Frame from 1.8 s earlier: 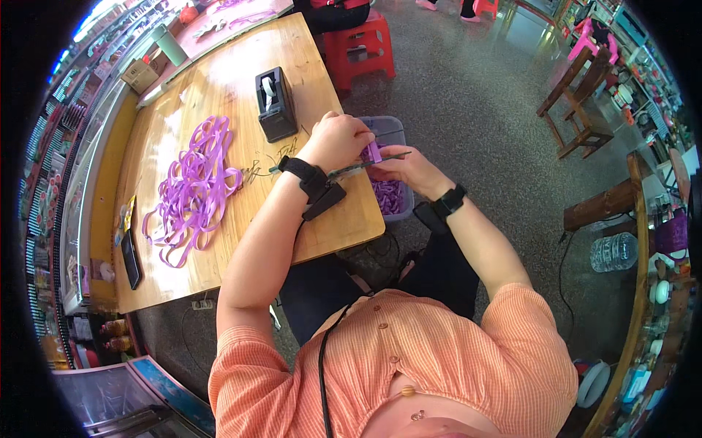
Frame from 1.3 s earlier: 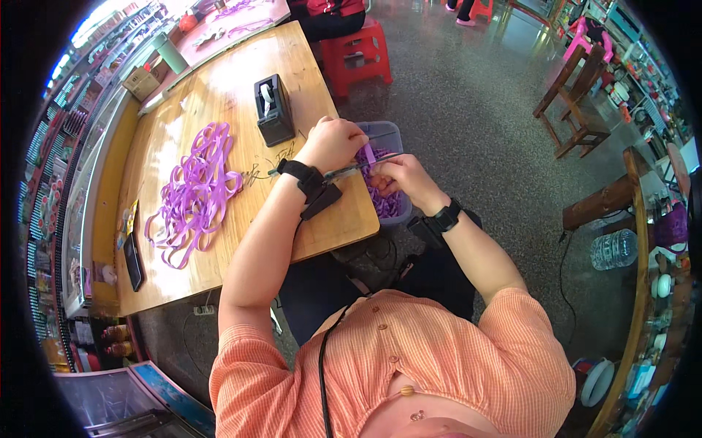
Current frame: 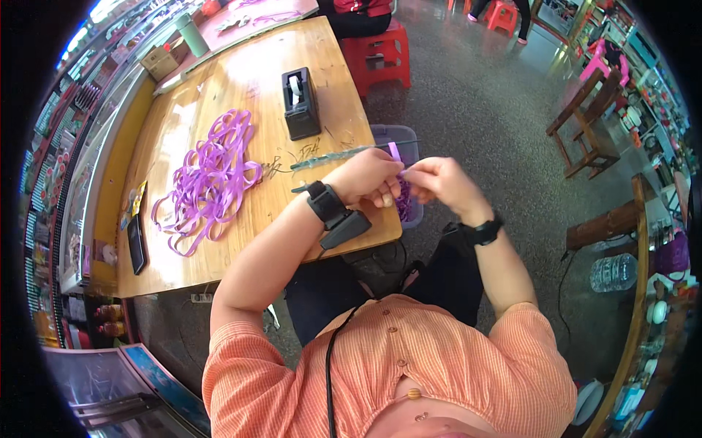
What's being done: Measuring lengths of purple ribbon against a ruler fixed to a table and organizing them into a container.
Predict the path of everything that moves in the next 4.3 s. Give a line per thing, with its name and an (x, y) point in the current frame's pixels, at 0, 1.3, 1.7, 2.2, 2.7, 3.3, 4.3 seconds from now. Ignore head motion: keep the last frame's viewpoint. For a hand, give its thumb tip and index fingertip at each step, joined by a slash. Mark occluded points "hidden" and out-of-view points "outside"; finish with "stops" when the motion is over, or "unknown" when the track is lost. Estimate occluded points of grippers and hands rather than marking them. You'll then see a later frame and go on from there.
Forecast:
piece of clear tape: hidden (301, 102) (315, 126) (388, 127) (398, 149) stops
left hand: (404, 165)/(404, 178) (413, 169)/(414, 184) (419, 175)/(415, 186) (412, 184)/(404, 187) stops
right hand: (411, 168)/(410, 176) (308, 115)/(314, 120) (320, 131)/(327, 135) (392, 128)/(395, 131) (405, 152)/(409, 149) (408, 153)/(411, 150) (404, 152)/(412, 142)

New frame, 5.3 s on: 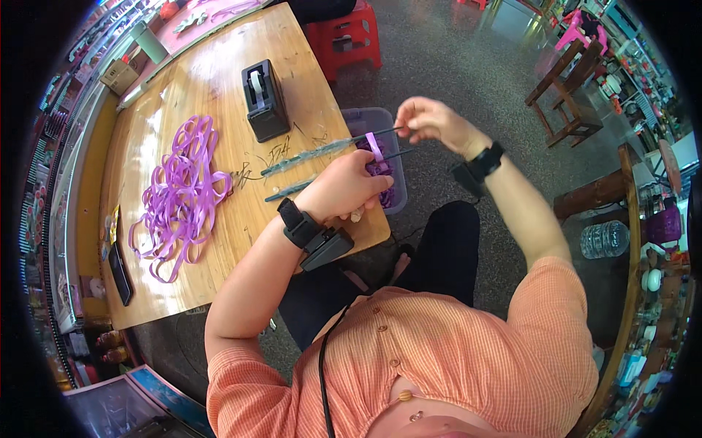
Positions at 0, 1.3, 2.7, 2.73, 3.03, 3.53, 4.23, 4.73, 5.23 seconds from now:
purple ribbon: (374, 147) (371, 152) (427, 161) (424, 164) (387, 159) hidden hidden hidden hidden
purple ribbon: hidden hidden hidden hidden hidden (194, 166) (309, 174) (392, 151) (449, 175)
left hand: (389, 181)/(380, 171) (387, 182)/(378, 168) (393, 186)/(376, 161) (392, 185)/(377, 160) (394, 181)/(381, 158) (209, 176)/(199, 182) (296, 171)/(298, 173) (359, 169)/(352, 182) (444, 167)/(438, 175)
right hand: (408, 127)/(392, 121) (379, 131)/(361, 146) (428, 150)/(420, 157) (426, 155)/(417, 160) (388, 166)/(386, 158) (411, 162)/(409, 154) (309, 199)/(292, 164) (427, 147)/(415, 131) (484, 148)/(470, 130)

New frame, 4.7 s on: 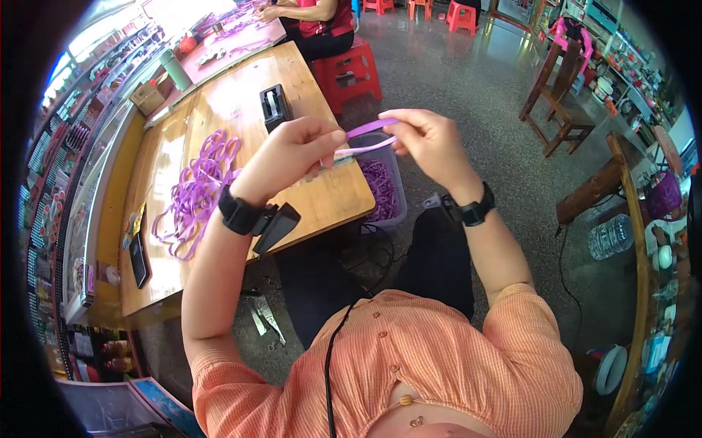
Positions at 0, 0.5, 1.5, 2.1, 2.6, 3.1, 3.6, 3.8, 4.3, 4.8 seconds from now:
purple ribbon: (365, 129) (413, 146) (373, 128) (366, 165) (375, 194) (383, 203) stops
left hand: (340, 139)/(337, 152) (402, 133)/(401, 144) (362, 137)/(364, 134) (347, 148)/(357, 133) (352, 152)/(355, 139) (396, 249)/(399, 246) (402, 251)/(404, 252) (397, 238)/(396, 243) (399, 239)/(397, 244) (406, 253)/(404, 259)
right hand: (392, 126)/(383, 117) (443, 126)/(429, 114) (375, 130)/(366, 128) (374, 190)/(370, 196) (390, 248)/(386, 254) (403, 265)/(395, 273) (402, 265)/(394, 273) (402, 254)/(395, 256) (373, 175)/(366, 177) (365, 154)/(361, 153)

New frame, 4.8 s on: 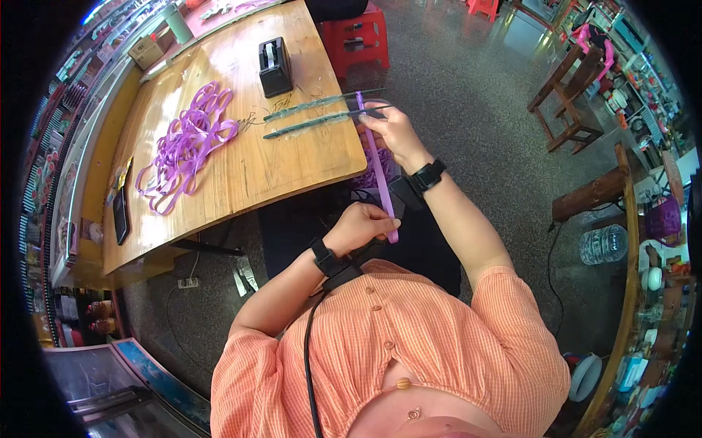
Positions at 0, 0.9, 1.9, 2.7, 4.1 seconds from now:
purple ribbon: (377, 166) (386, 152) (365, 106) (366, 110) (372, 132)
left hand: (397, 223)/(394, 229) (420, 237)/(415, 245) (353, 82)/(351, 84) (355, 96)/(353, 96) (353, 96)/(351, 95)
right hand: (366, 114)/(362, 113) (397, 169)/(386, 160) (360, 107)/(359, 113) (359, 134)/(358, 132) (388, 184)/(377, 179)

